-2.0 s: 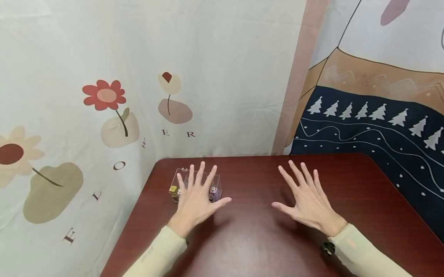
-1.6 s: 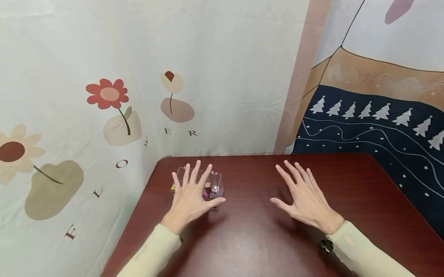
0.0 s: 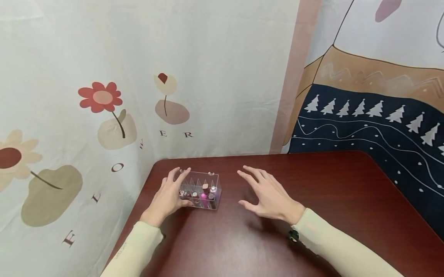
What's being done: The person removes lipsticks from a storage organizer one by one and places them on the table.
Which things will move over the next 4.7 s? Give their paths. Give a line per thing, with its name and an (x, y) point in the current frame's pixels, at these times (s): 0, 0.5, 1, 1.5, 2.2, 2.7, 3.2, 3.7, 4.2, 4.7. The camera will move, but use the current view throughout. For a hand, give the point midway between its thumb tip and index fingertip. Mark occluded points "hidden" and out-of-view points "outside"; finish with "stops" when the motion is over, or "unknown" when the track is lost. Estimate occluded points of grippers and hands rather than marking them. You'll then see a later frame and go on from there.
clear plastic lipstick organizer: (198, 190) (202, 192) (211, 195) (223, 195) (238, 193) (246, 193) (253, 193) stops
bronze lipstick: (206, 189) (212, 190) (221, 193) (233, 192) (248, 190) (257, 190) (264, 190) stops
pink and blue gradient lipstick: (214, 191) (220, 192) (230, 193) (242, 193) (257, 191) (266, 191) (273, 191) stops
black lipstick: (212, 200) (219, 201) (230, 202) (242, 201) (258, 200) (267, 200) (274, 200) stops
left hand: (184, 186) (188, 189) (196, 192) (205, 193) (222, 191) (228, 190) (234, 190) stops
right hand: (233, 187) (220, 191) (221, 192) (234, 191) (250, 188) (259, 189) (266, 189) (268, 189) (263, 185) (260, 185)

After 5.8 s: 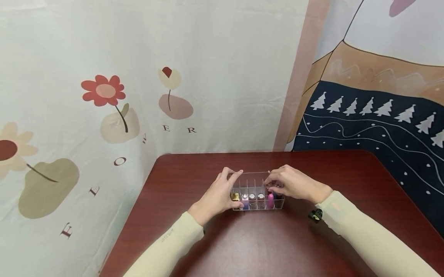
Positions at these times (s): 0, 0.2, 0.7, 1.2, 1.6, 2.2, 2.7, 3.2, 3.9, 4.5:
bronze lipstick: (269, 190) (269, 190) (269, 189) (271, 187) (274, 181) (281, 172) (289, 168) (294, 171) (296, 177) (296, 177)
right hand: (261, 188) (261, 189) (263, 189) (264, 184) (268, 179) (281, 167) (288, 164) (292, 168) (292, 173) (291, 173)

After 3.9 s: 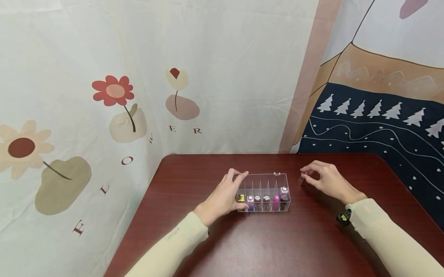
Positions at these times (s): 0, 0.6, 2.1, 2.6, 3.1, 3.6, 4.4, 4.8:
right hand: (298, 175) (297, 175) (279, 189) (278, 191) (277, 190) (277, 192) (275, 192) (276, 189)

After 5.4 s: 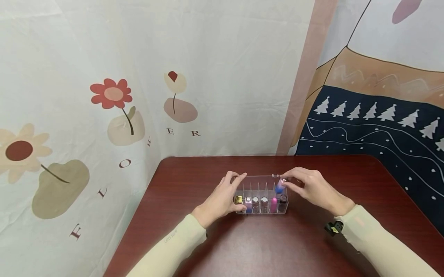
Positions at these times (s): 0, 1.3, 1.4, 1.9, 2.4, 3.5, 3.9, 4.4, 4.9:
pink and blue gradient lipstick: (281, 186) (298, 173) (300, 172) (305, 168) (312, 165) (314, 175) (312, 178) stops
right hand: (278, 184) (296, 170) (298, 169) (304, 165) (310, 162) (308, 171) (306, 173) (304, 175) (304, 176)

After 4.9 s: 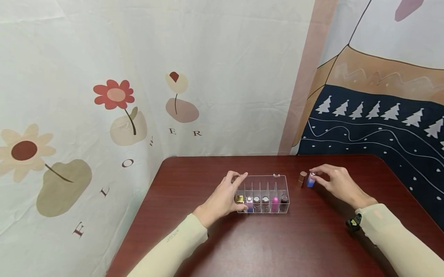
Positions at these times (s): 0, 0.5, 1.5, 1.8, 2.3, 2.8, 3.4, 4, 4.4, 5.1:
right hand: (305, 176) (306, 176) (296, 179) (291, 184) (282, 194) (279, 199) (277, 202) (277, 202) (276, 199) (280, 194)

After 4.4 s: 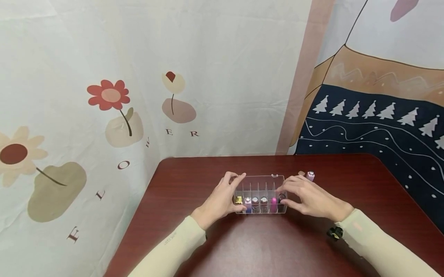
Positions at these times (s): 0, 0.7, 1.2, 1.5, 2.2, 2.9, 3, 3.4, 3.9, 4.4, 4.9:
black lipstick: (282, 201) (282, 198) (284, 191) (286, 187) (293, 180) (303, 172) (305, 171) (313, 168) (319, 166) (323, 170) (321, 176)
right hand: (274, 199) (278, 194) (280, 188) (283, 184) (289, 177) (303, 171) (305, 170) (311, 166) (318, 163) (320, 167) (318, 172)

